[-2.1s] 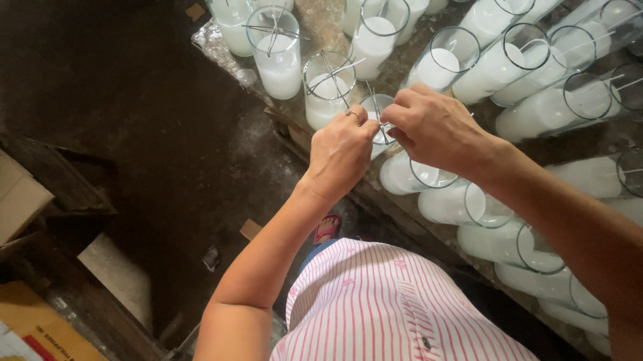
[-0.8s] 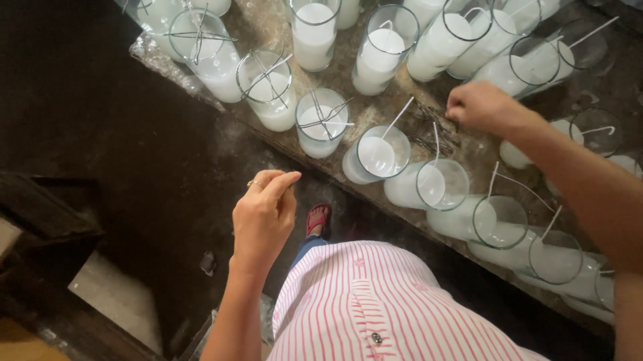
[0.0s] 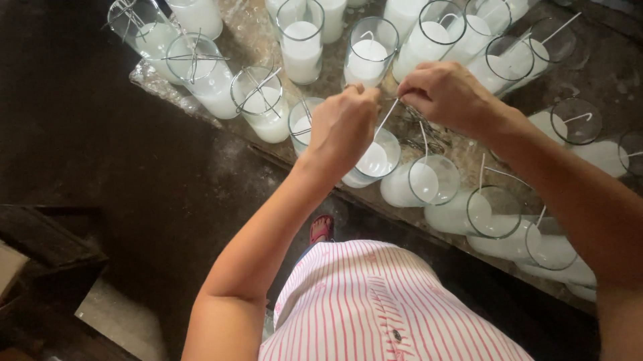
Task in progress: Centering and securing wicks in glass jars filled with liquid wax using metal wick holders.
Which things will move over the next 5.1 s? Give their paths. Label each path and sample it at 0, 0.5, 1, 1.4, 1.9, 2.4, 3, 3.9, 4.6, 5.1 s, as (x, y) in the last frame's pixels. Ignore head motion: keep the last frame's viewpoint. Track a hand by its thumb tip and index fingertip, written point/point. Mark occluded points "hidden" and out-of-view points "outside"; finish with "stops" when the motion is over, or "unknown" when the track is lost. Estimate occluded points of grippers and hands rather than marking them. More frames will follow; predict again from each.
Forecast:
metal wire wick holder: (390, 97) (387, 97) (386, 114) (389, 119) (386, 121) (387, 123) (371, 142) (373, 146) stops
metal wire wick holder: hidden hidden hidden hidden hidden hidden hidden hidden (421, 115) (421, 91)
white candle wick: (387, 116) (387, 118) (385, 124) (390, 120) (391, 120) (391, 121) (378, 135) (382, 139) (384, 120) (384, 120)
left hand: (371, 103)/(372, 109) (365, 93)/(373, 87) (367, 115)/(374, 119) (364, 114)/(369, 130) (361, 116)/(369, 134) (366, 115)/(371, 133) (353, 145)/(363, 149) (377, 172)/(369, 166) (347, 191)/(344, 180) (333, 192)/(332, 187)
right hand: (402, 96)/(399, 97) (405, 99)/(403, 101) (399, 116)/(398, 109) (402, 109)/(400, 105) (400, 115)/(399, 119) (399, 124)/(398, 115) (392, 126)/(391, 125) (398, 127)/(394, 124) (425, 124)/(430, 123) (433, 106)/(432, 103)

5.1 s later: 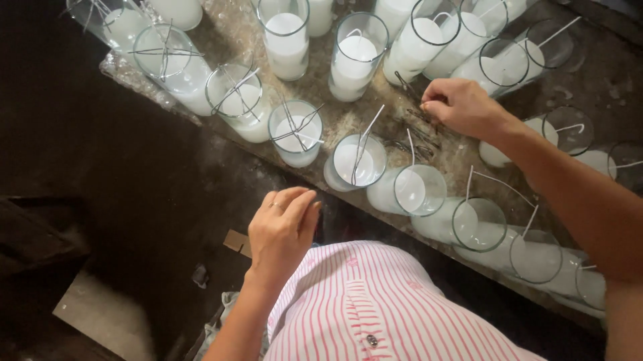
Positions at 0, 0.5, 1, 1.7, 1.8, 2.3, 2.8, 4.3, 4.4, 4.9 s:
metal wire wick holder: (412, 92) (386, 102) (375, 109) (375, 109) (392, 119) (353, 153) (354, 157) (359, 165) stops
metal wire wick holder: hidden hidden hidden hidden hidden hidden hidden (437, 120) (446, 114) (459, 133)
metal wire wick holder: hidden hidden hidden hidden hidden hidden hidden (437, 120) (446, 114) (460, 139)
white candle wick: (371, 124) (371, 124) (371, 124) (371, 124) (371, 124) (378, 148) (375, 152) stops
left hand: (316, 201)/(315, 196) (343, 192)/(344, 186) (327, 197)/(327, 192) (329, 198)/(329, 193) (328, 199)/(329, 194) (335, 190)/(341, 185) (344, 183)/(351, 179) (307, 213)/(309, 209) (316, 211)/(317, 204) (432, 173)/(418, 156)
right hand: (424, 109)/(423, 105) (410, 109)/(405, 112) (403, 112)/(401, 116) (403, 109)/(397, 114) (402, 113)/(395, 115) (385, 151)/(386, 149) (380, 151)/(381, 151) (440, 115)/(441, 127) (450, 106)/(451, 113) (477, 126)/(470, 131)

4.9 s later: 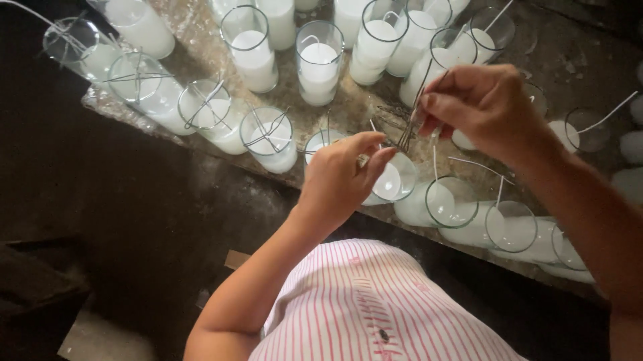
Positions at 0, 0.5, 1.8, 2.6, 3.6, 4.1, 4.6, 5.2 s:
metal wire wick holder: (413, 112) (363, 133) (362, 138) (374, 163) (390, 178) stops
metal wire wick holder: (415, 118) (393, 128) (377, 124) (396, 134) (399, 143) (398, 146) (387, 149) (389, 153)
white candle wick: (375, 128) (375, 128) (360, 136) (377, 154) (392, 170) (393, 175) stops
left hand: (393, 152)/(381, 140) (359, 165)/(358, 177) (354, 165)/(362, 174) (367, 173)/(377, 188) (378, 182)/(374, 195) (379, 186)/(368, 196) (373, 150)/(369, 128) (357, 144)/(351, 135)
right hand: (427, 104)/(423, 110) (401, 111)/(398, 109) (369, 149)/(369, 147) (386, 162)/(385, 158) (388, 161)/(387, 160) (384, 164)/(381, 155) (399, 153)/(379, 136) (410, 167)/(409, 161)

